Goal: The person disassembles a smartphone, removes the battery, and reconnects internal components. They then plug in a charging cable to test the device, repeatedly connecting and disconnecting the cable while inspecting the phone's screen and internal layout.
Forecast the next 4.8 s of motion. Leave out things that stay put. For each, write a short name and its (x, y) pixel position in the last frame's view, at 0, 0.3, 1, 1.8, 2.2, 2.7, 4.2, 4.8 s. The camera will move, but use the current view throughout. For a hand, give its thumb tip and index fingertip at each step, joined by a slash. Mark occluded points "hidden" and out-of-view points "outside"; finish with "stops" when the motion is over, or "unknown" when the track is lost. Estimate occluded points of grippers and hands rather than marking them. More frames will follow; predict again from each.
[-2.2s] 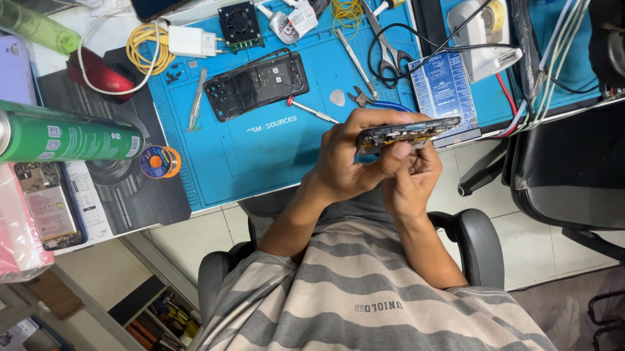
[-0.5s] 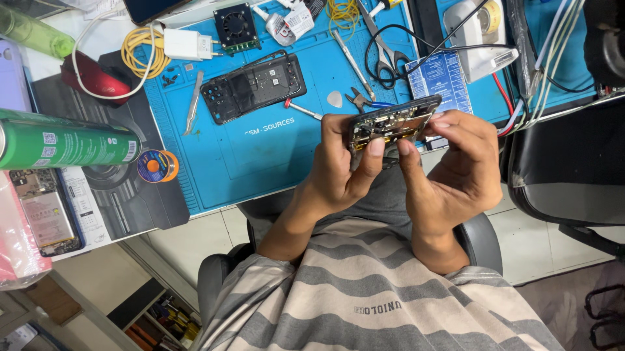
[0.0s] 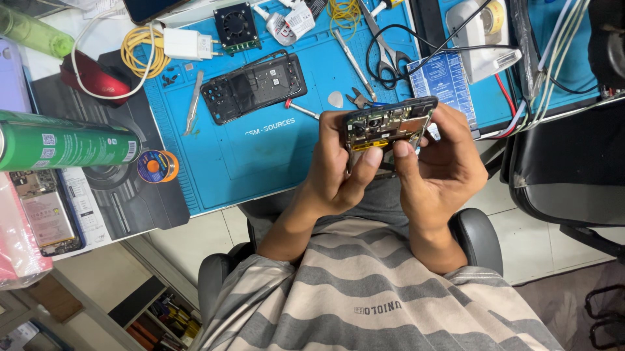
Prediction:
opened smartphone with black screen: (389, 129) (380, 128) (383, 108) (366, 85) (363, 89) (366, 92) (337, 78) (351, 68)
left hand: (374, 150)/(362, 127) (369, 141)/(352, 122) (373, 122)/(360, 107) (370, 81)/(360, 62) (376, 91)/(352, 83) (372, 95)/(355, 85) (351, 58)/(337, 27) (364, 49)/(360, 29)
right hand: (401, 141)/(429, 111) (393, 144)/(421, 115) (388, 117)/(411, 94) (377, 83)/(395, 53) (388, 93)/(394, 61) (390, 92)/(397, 66) (389, 72)/(383, 42) (399, 109)/(408, 76)

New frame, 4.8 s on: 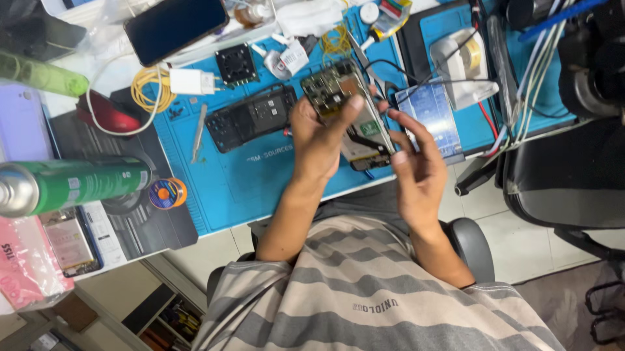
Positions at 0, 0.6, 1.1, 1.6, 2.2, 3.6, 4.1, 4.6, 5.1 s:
opened smartphone with black screen: (348, 115) (366, 154) (367, 153) (362, 143) (350, 137) (329, 100) (305, 97) stops
white charging cable: hidden hidden hidden hidden (481, 149) (487, 223) (435, 185) (418, 177) (420, 183)
left hand: (359, 100)/(355, 78) (356, 125)/(362, 105) (348, 129)/(358, 107) (346, 120)/(356, 101) (347, 122)/(350, 105) (348, 128)/(318, 56) (354, 142)/(286, 76) (355, 140)/(292, 78) (354, 136)/(297, 88)
right hand: (394, 150)/(401, 119) (433, 148)/(475, 136) (438, 142)/(453, 138) (458, 158)/(465, 146) (469, 139)/(480, 134) (451, 203)/(476, 214) (416, 176)/(430, 174) (390, 159)/(408, 163) (387, 155)/(401, 161)

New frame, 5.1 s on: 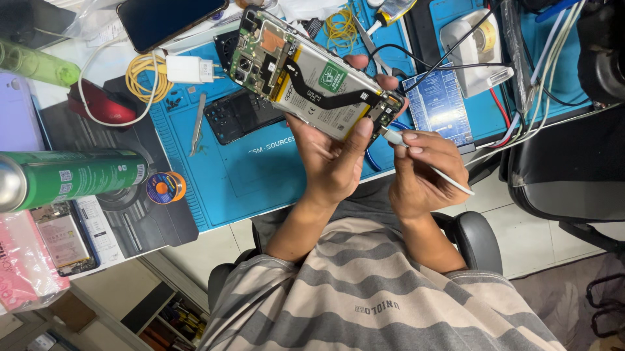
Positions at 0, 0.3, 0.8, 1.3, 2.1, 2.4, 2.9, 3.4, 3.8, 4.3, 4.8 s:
opened smartphone with black screen: (314, 78) (315, 82) (317, 82) (294, 102) (293, 183) (306, 181) (300, 169) (296, 151) (294, 151) (290, 150) (272, 143)
white charging cable: (436, 171) (442, 168) (429, 151) (375, 142) (381, 236) (390, 235) (382, 223) (369, 210) (363, 209) (359, 207) (339, 206)
left hand: (369, 120)/(309, 68) (374, 121)/(307, 71) (372, 117)/(302, 65) (322, 146)/(276, 85) (255, 191)/(235, 177) (261, 184)/(237, 153) (257, 166)/(246, 142) (255, 161)/(251, 133) (257, 161)/(255, 134) (256, 157)/(251, 131) (252, 159)/(232, 125)
right hand: (401, 142)/(416, 149) (401, 141)/(416, 146) (391, 148)/(416, 126) (360, 187)/(393, 142) (356, 212)/(313, 184) (375, 196)/(325, 188) (360, 179)/(312, 178) (351, 158)/(309, 169) (345, 161)/(305, 167) (339, 157)/(299, 161) (322, 151)/(281, 161)

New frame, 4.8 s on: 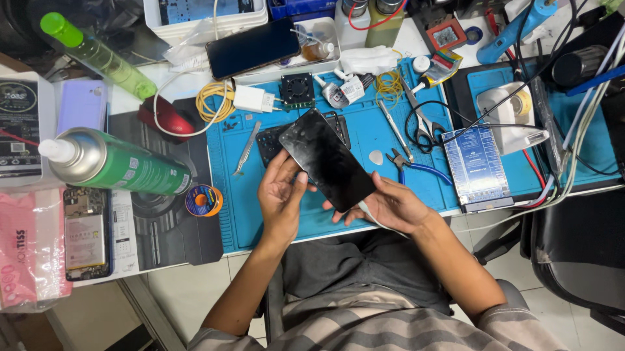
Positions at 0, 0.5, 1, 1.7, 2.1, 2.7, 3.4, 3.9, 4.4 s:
left hand: (306, 173)/(292, 143) (310, 175)/(297, 146) (311, 176)/(300, 149) stops

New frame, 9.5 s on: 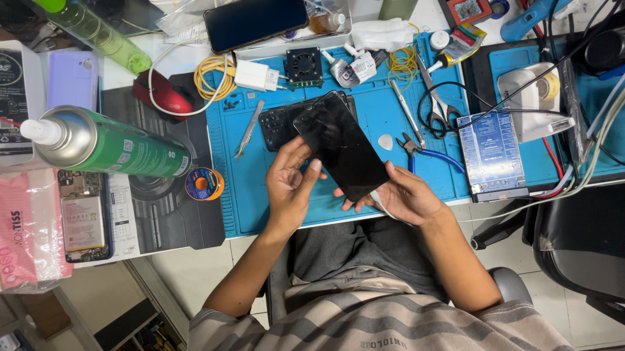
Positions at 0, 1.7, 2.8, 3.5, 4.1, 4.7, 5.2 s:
opened smartphone with black screen: (341, 147) (341, 147) (341, 147) (341, 147) (341, 148) (357, 138) (421, 98)
white charging cable: (394, 216) (393, 216) (393, 216) (394, 216) (393, 218) (403, 223) (430, 214)
left hand: (319, 162)/(309, 134) (320, 162)/(310, 134) (319, 163)/(310, 134) (319, 162)/(310, 133) (319, 163)/(310, 134) (331, 174)/(323, 136) (445, 176)/(388, 107)
right hand: (389, 160)/(344, 167) (390, 161)/(345, 168) (389, 161)/(345, 167) (389, 161)/(346, 167) (389, 164)/(346, 167) (411, 174)/(357, 166) (463, 166)/(413, 140)

